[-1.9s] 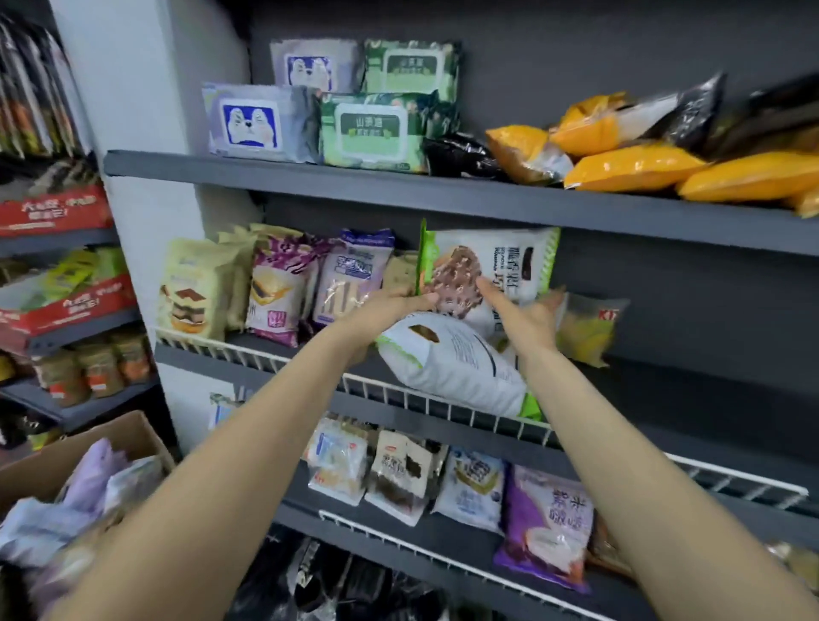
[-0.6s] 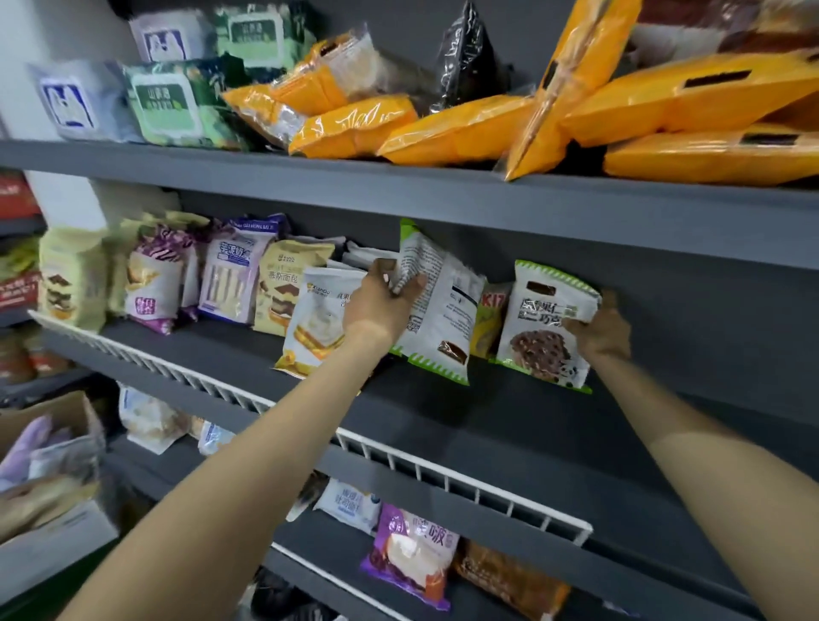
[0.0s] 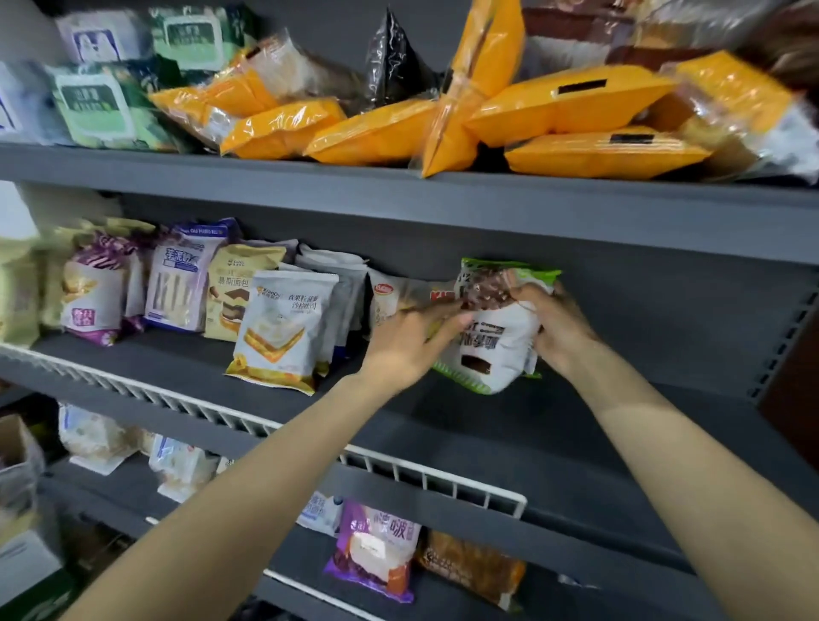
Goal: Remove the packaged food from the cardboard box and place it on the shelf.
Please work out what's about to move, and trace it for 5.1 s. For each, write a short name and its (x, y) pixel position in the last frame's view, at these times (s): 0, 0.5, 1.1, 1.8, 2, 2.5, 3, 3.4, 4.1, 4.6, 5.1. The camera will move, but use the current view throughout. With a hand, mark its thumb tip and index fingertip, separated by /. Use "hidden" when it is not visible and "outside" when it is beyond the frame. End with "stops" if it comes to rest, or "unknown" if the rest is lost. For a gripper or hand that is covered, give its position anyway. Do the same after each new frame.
green-white chocolate bread pack: (490, 330) (488, 316) (495, 293) (500, 327) (505, 324) (507, 274) stops
left hand: (471, 317)/(461, 294) (468, 335)/(459, 289) (481, 295)/(476, 291) (466, 320)/(452, 301) (444, 304)/(442, 286) (57, 373)/(52, 377) outside outside outside outside outside
right hand: (507, 289)/(510, 278) (515, 317)/(575, 240) (510, 306)/(566, 294) (502, 356)/(519, 291) (472, 334)/(477, 278) (78, 378)/(75, 365) outside outside outside outside outside

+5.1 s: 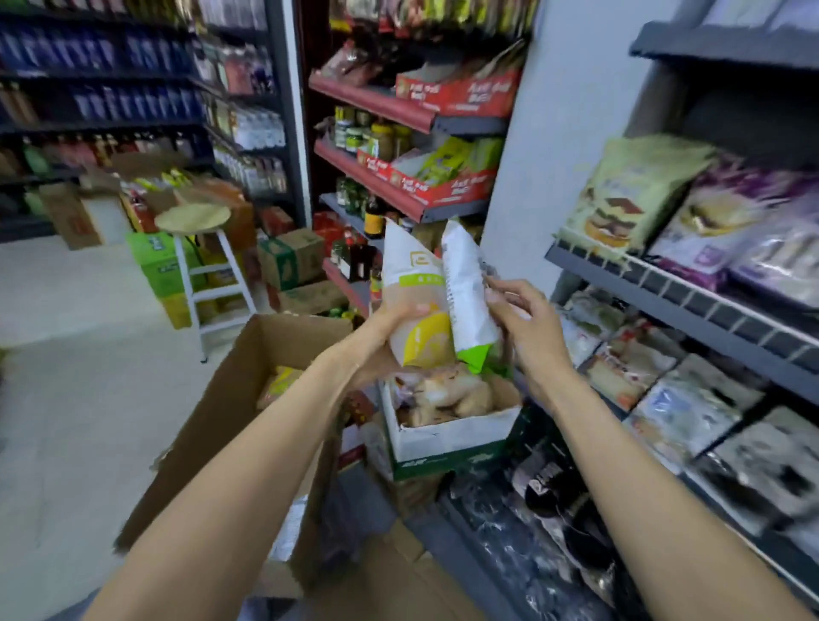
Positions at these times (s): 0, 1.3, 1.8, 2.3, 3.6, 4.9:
green-white chocolate bread pack: (468, 297) outside outside stops
yellow pineapple bread pack: (416, 301) outside outside outside outside hidden
left hand: (438, 312)/(445, 309) outside outside outside outside (253, 481)/(249, 490)
right hand: (486, 297)/(484, 280) outside outside outside outside (283, 466)/(290, 469)

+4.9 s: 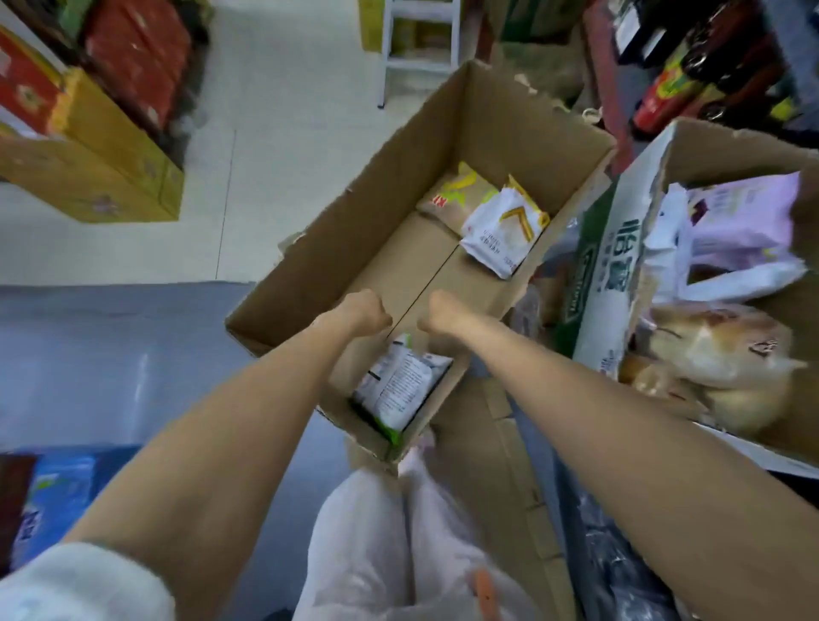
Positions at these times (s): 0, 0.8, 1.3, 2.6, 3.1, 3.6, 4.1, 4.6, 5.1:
green-white chocolate bread pack: (399, 387) (425, 230) (415, 239) hidden hidden hidden hidden hidden hidden
left hand: (384, 320)/(376, 323) (426, 253)/(397, 233) (420, 236)/(410, 236) unknown
right hand: (424, 323)/(431, 332) (444, 199)/(445, 213) (471, 231)/(469, 218) unknown

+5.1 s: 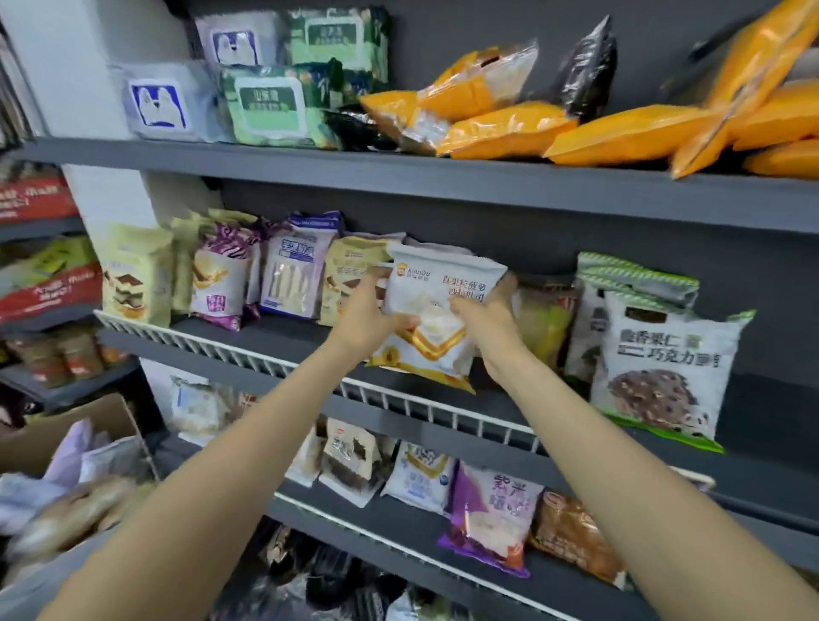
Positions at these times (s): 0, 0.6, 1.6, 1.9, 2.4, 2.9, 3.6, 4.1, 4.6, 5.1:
white-yellow toast pack: (435, 315) (387, 328) hidden hidden hidden hidden (395, 339) stops
yellow pineapple bread pack: outside outside outside outside outside outside (120, 353) (383, 296) (507, 327) (509, 334)
left hand: (419, 321)/(392, 279) (354, 329)/(347, 299) outside outside outside outside (15, 343)/(17, 269) (351, 289)/(332, 267) (440, 346)/(425, 264) (417, 357)/(428, 285)
right hand: (451, 293)/(487, 273) (389, 320)/(381, 285) outside outside outside outside (55, 360)/(80, 335) (359, 296)/(421, 215) (480, 349)/(497, 278) (461, 361)/(479, 280)

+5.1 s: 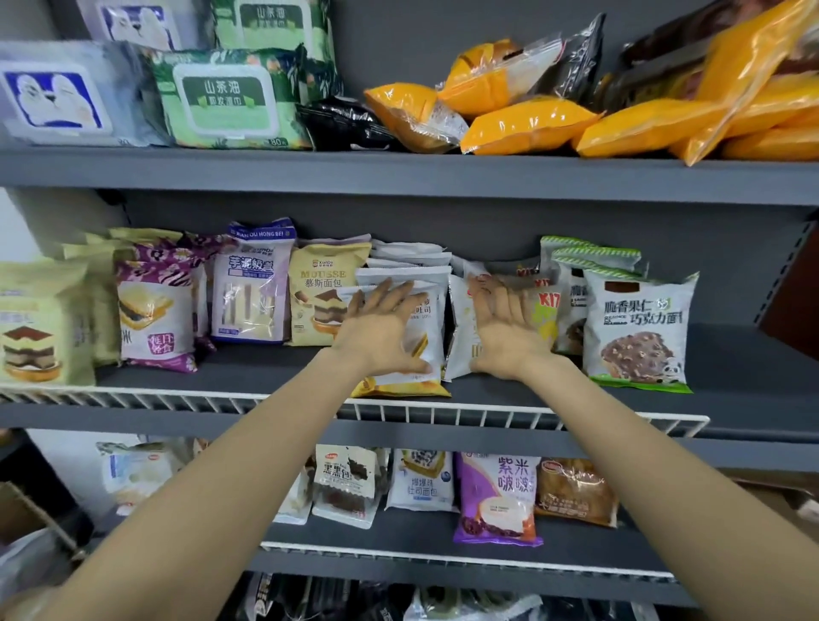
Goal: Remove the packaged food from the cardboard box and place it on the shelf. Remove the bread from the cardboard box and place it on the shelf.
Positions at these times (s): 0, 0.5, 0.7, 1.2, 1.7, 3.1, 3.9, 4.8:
browned bread in clear bag: outside outside outside outside outside outside (9, 485) outside
pale bread in clear bag: outside outside outside outside hidden (12, 570) (199, 381) outside
left hand: (429, 362)/(424, 286) (167, 355)/(171, 352) outside outside outside outside outside/(29, 443) outside
right hand: (471, 357)/(475, 275) (203, 358)/(193, 355) (31, 431)/(22, 433) outside outside outside/(42, 539) (199, 397)/(242, 357) outside

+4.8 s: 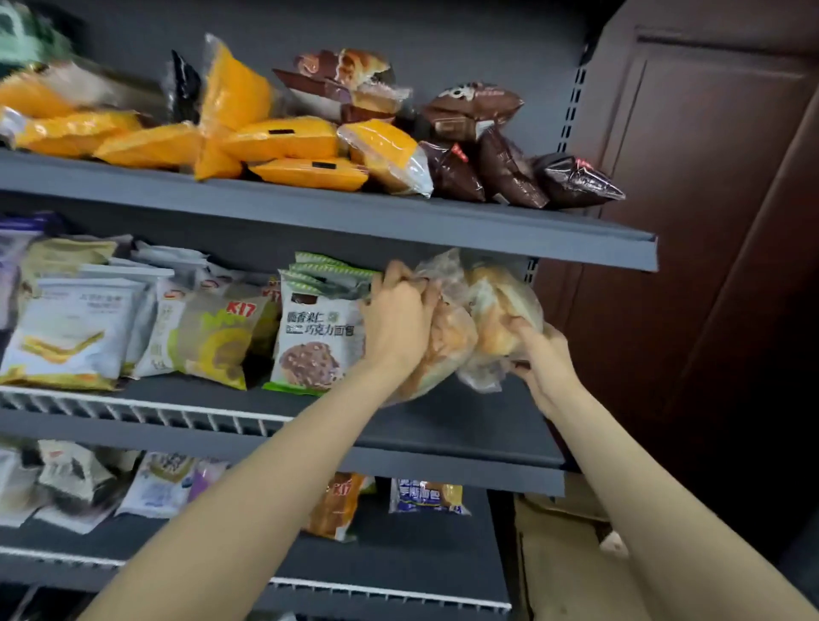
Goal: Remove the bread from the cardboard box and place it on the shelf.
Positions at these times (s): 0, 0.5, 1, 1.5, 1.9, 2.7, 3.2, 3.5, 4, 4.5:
browned bread in clear bag: (433, 333) (419, 330) (424, 325) (421, 319) (439, 321) (424, 334) (422, 336) (416, 337) hidden hidden
pale bread in clear bag: (499, 318) (465, 350) (470, 357) (450, 346) hidden hidden hidden hidden hidden hidden
left hand: (430, 280)/(425, 303) (388, 268)/(381, 288) (385, 266)/(385, 292) (395, 256)/(392, 278) (449, 271)/(444, 291) (398, 331)/(427, 291) (390, 299)/(395, 278) (229, 321)/(229, 314) outside outside
right hand: (498, 319)/(508, 316) (478, 373)/(461, 333) (453, 365)/(474, 355) (420, 349)/(428, 317) (438, 312)/(447, 286) (447, 343)/(455, 281) (428, 329)/(419, 299) (282, 323)/(265, 317) outside outside

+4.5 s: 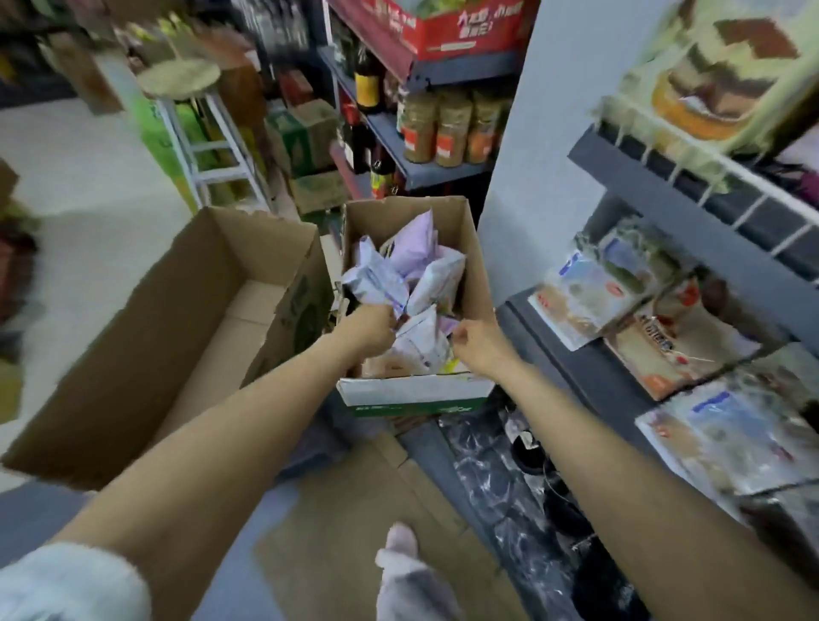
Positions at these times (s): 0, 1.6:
golden bread in clear bag: (384, 366) (435, 321)
left hand: (394, 331)/(388, 331) (406, 343)/(391, 349)
right hand: (453, 339)/(454, 342) (452, 303)/(465, 318)

